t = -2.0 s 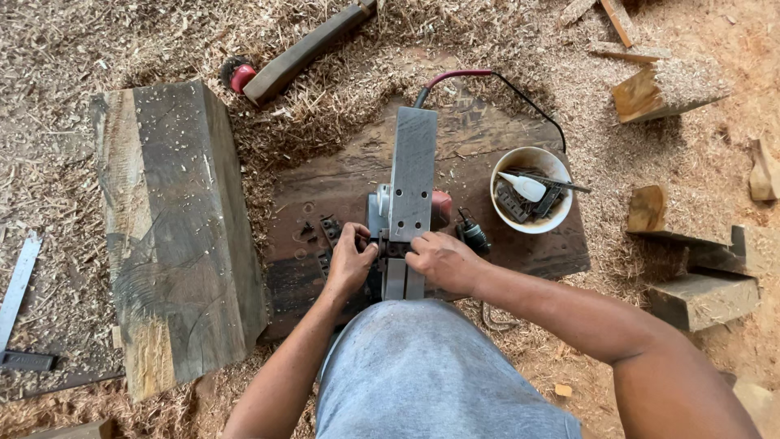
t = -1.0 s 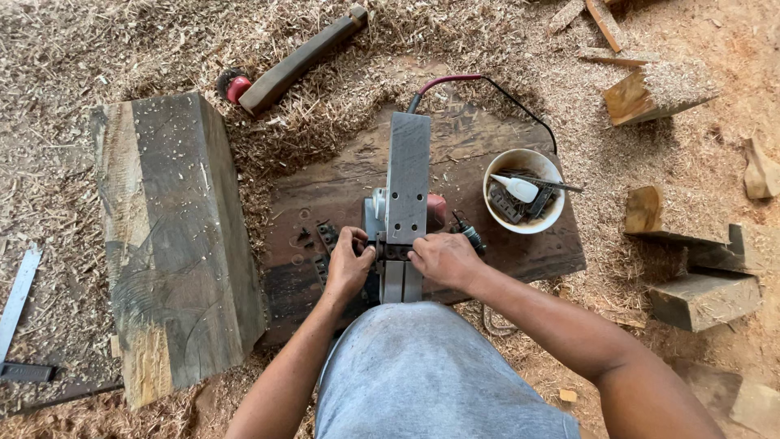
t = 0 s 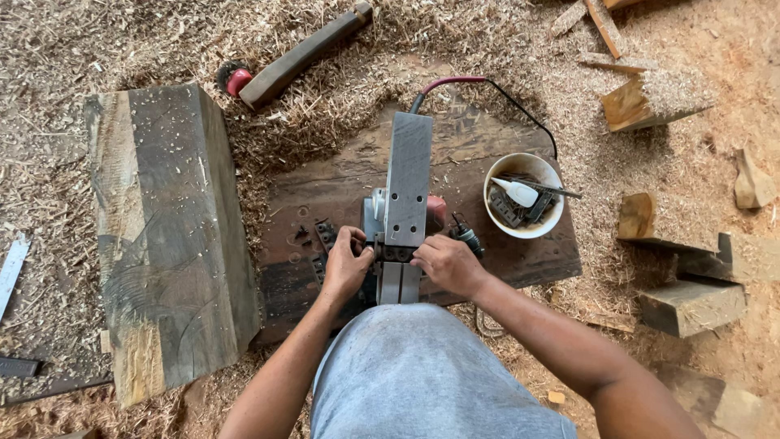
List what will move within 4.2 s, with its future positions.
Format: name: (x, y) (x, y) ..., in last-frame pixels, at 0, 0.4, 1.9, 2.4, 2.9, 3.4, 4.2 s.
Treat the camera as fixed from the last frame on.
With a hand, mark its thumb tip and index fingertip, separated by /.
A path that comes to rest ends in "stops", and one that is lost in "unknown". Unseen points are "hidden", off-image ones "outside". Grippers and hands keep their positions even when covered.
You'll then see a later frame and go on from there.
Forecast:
left hand: (370, 249)/(360, 240) (371, 248)/(361, 238) (354, 254)/(354, 235) (373, 267)/(380, 240) (372, 271)/(379, 260) (354, 276)/(364, 270) (381, 262)/(384, 251)
right hand: (415, 262)/(423, 259) (405, 260)/(428, 259) (413, 258)/(426, 253) (405, 264)/(419, 262) (419, 254)/(418, 249) (412, 261)/(409, 250) (415, 263)/(407, 256)

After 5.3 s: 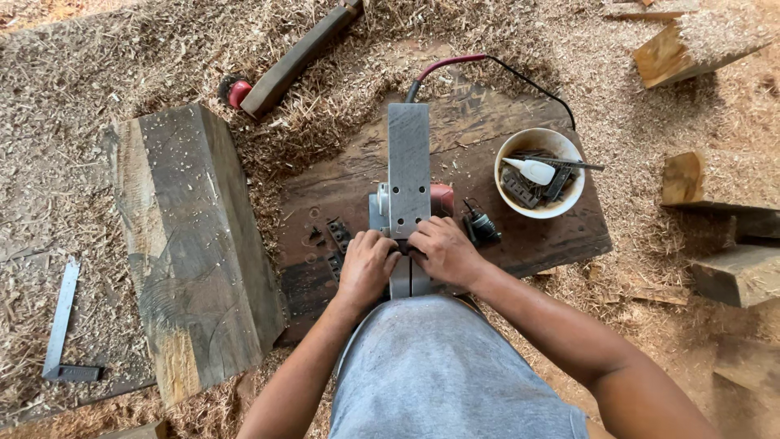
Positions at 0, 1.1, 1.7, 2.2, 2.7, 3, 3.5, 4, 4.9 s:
right hand: (411, 254)/(413, 245) (408, 260)/(413, 243) (410, 256)/(413, 243) (407, 256)/(413, 244) (407, 252)/(415, 246) (409, 249)/(418, 242) (419, 252)/(429, 245) (421, 248)/(428, 240) (423, 245)/(424, 235)

